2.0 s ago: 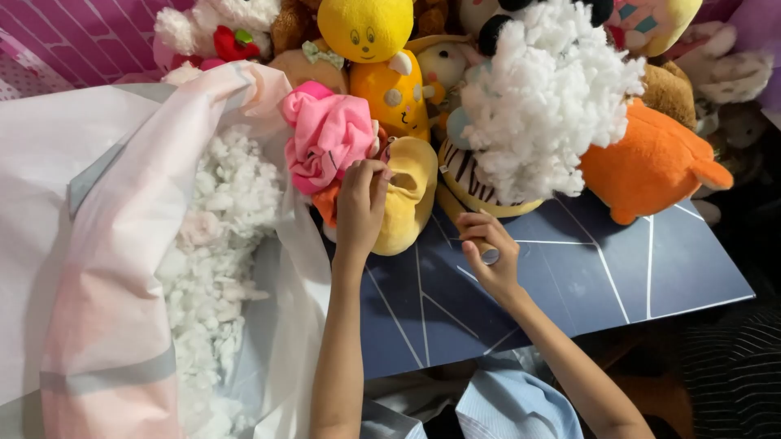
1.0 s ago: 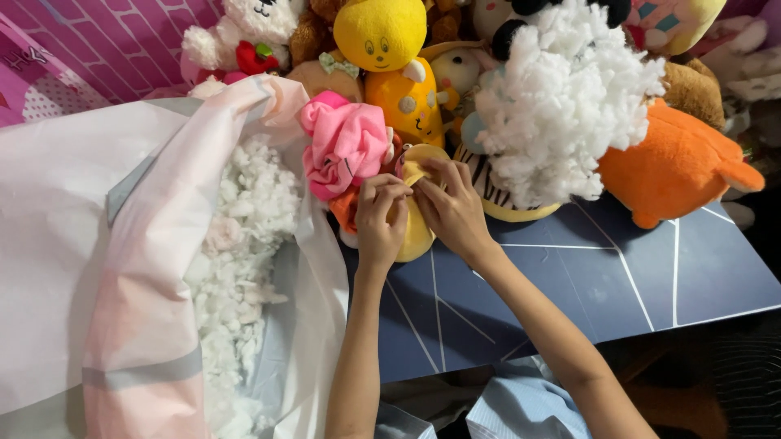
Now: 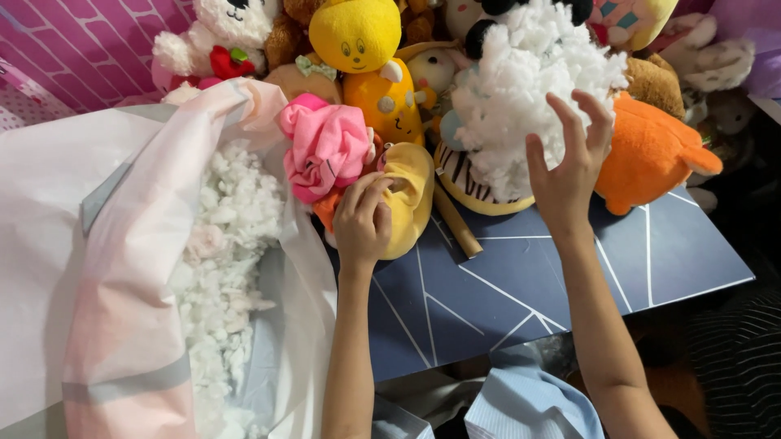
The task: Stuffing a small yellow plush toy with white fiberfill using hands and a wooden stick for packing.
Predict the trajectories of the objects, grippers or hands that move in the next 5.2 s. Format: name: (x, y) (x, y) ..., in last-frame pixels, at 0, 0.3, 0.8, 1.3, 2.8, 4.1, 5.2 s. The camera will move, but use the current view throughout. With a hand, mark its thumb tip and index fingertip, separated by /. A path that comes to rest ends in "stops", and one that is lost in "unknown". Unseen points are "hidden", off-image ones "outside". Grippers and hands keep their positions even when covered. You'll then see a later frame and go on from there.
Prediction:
small white fiberfill tuft: hidden hidden (558, 188) (574, 193) (406, 195) (408, 190) (410, 189)
left hand: (378, 198)/(393, 182) (373, 200)/(388, 182) (374, 199)/(392, 182) (372, 199)/(391, 184) (382, 198)/(391, 183) (397, 193)/(401, 181) (411, 200)/(409, 181)
right hand: (534, 134)/(549, 96) (584, 141)/(605, 114) (551, 178)/(558, 172) (573, 179)/(575, 171) (395, 189)/(389, 178) (415, 180)/(414, 170) (411, 173)/(417, 169)

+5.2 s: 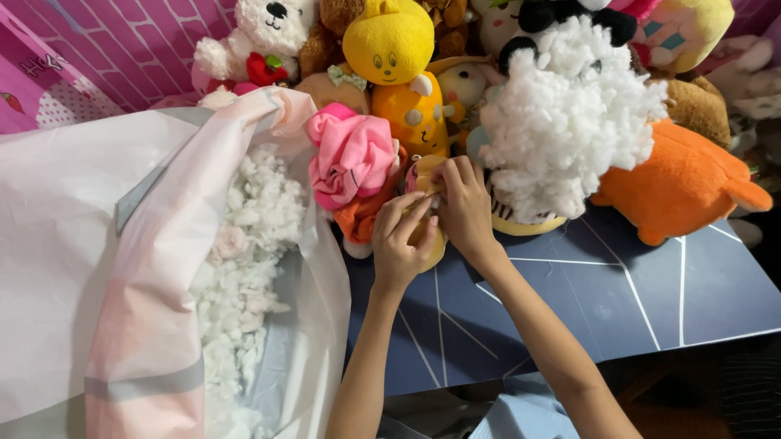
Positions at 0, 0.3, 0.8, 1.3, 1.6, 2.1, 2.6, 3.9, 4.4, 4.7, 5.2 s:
left hand: (433, 216)/(433, 197) (413, 205)/(417, 196) (415, 205)/(414, 185) (401, 217)/(394, 214) (407, 212)/(396, 206) (400, 211)/(391, 201) (413, 204)/(409, 212) (407, 205)/(416, 192) (413, 204)/(420, 194) stops
right hand: (435, 187)/(442, 185) (432, 205)/(418, 189) (428, 190)/(431, 191) (425, 201)/(420, 200) (421, 198)/(422, 196) (415, 199)/(425, 195) (432, 192)/(436, 184) (429, 193)/(430, 185) (511, 126)/(539, 84) (547, 125)/(541, 99) (595, 100)/(602, 76)

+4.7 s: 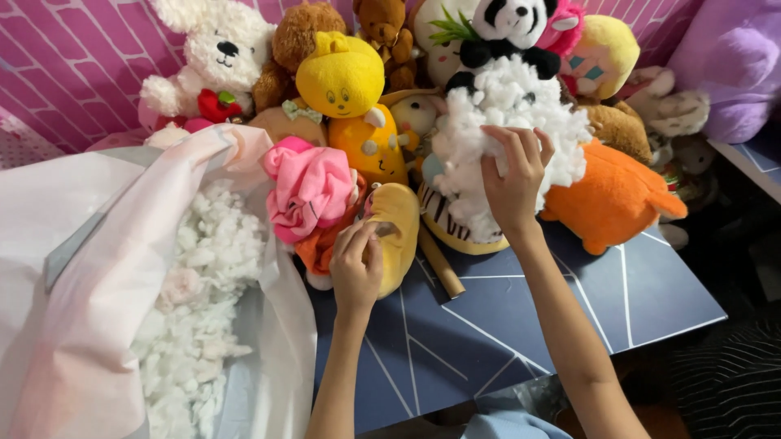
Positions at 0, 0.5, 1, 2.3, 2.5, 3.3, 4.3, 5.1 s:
white fiberfill clump: hidden (513, 136) (452, 234) (494, 269) (493, 267) (489, 276) stops
right hand: (492, 150)/(484, 128) (528, 129)/(532, 108) (471, 224)/(460, 204) (486, 294)/(481, 292) (495, 274)/(482, 267) (401, 243)/(414, 230) (395, 235)/(396, 223) (384, 238)/(387, 225)

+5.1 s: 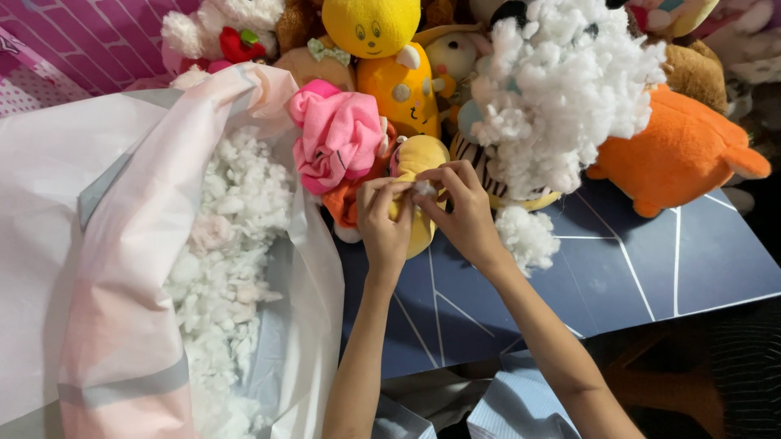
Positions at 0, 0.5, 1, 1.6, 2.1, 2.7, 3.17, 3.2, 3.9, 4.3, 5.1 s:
left hand: (409, 189)/(412, 183) (416, 196)/(422, 184) (418, 197)/(428, 180) (412, 202)/(427, 188) (416, 202)/(429, 182) (411, 204)/(425, 189) (404, 206)/(421, 194) (405, 206)/(422, 195) (400, 210)/(417, 199) (392, 208)/(408, 185) (392, 196)/(404, 179)
right hand: (416, 192)/(420, 178) (437, 165)/(437, 166) (434, 189)/(437, 182) (457, 175)/(445, 157) (449, 181)/(441, 157) (446, 173)/(439, 164) (436, 182)/(438, 166) (437, 181)/(439, 166) (435, 170)/(435, 163) (414, 187)/(427, 167) (409, 189)/(426, 169)

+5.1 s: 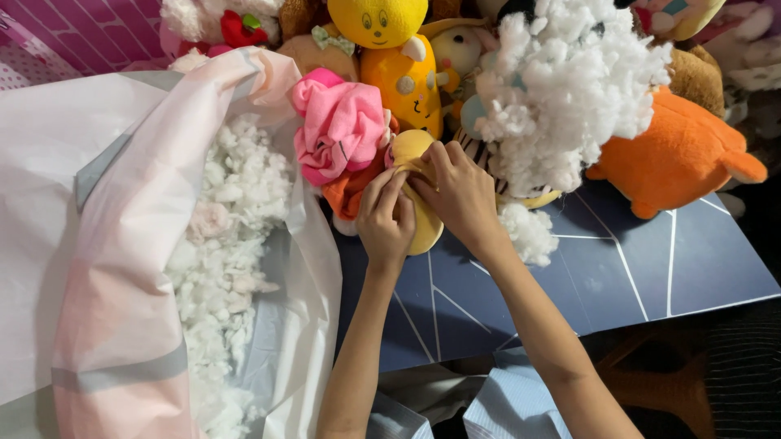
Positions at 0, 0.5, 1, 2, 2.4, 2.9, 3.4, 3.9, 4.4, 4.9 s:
white fiberfill clump: (528, 233) (528, 233) (528, 233) (528, 233) (512, 232) (525, 234) (512, 237) (506, 232) (512, 208) (513, 226)
right hand: (412, 181)/(429, 162) (414, 183)/(431, 166) (421, 172)/(437, 160) (519, 251)/(536, 211) (520, 257)/(531, 234) (549, 254)/(555, 246) (538, 262)/(520, 246) (511, 255)/(514, 250) (526, 259)/(512, 216) (523, 238)/(525, 238)

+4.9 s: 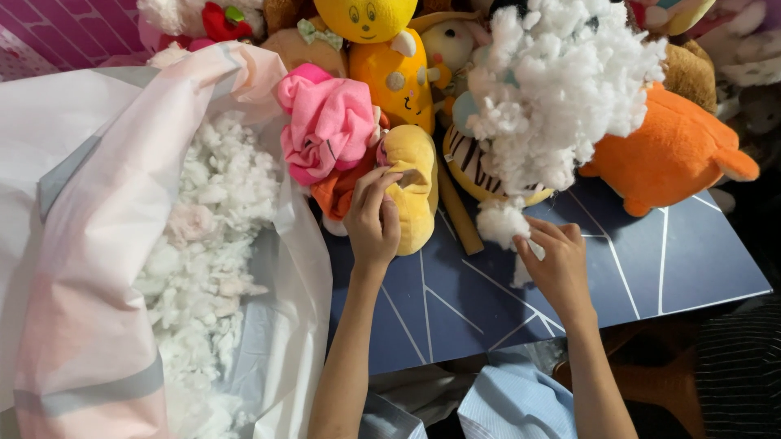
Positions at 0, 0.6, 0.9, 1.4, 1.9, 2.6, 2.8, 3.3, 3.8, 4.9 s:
white fiberfill clump: (506, 228) (550, 233) (543, 241) stops
small white fiberfill tuft: hidden (484, 220) (488, 223) (482, 230) (443, 187) (420, 195) (418, 194) (422, 185) (411, 198) (413, 168)
left hand: (384, 196)/(402, 174) (386, 197)/(404, 175) (385, 197)/(403, 175) (387, 196)/(404, 176) (387, 197)/(407, 174) (388, 197)/(406, 168) (388, 197)/(405, 167) (403, 188)/(406, 168) (400, 184)/(397, 164) (383, 177)/(379, 158)
right hand: (516, 239)/(519, 239) (507, 232)/(499, 216) (512, 226)/(516, 205) (485, 229)/(481, 213) (464, 188)/(444, 160) (424, 192)/(411, 182) (427, 191)/(406, 175) (413, 180)/(413, 169) (403, 207)/(395, 182) (408, 168)/(412, 155)

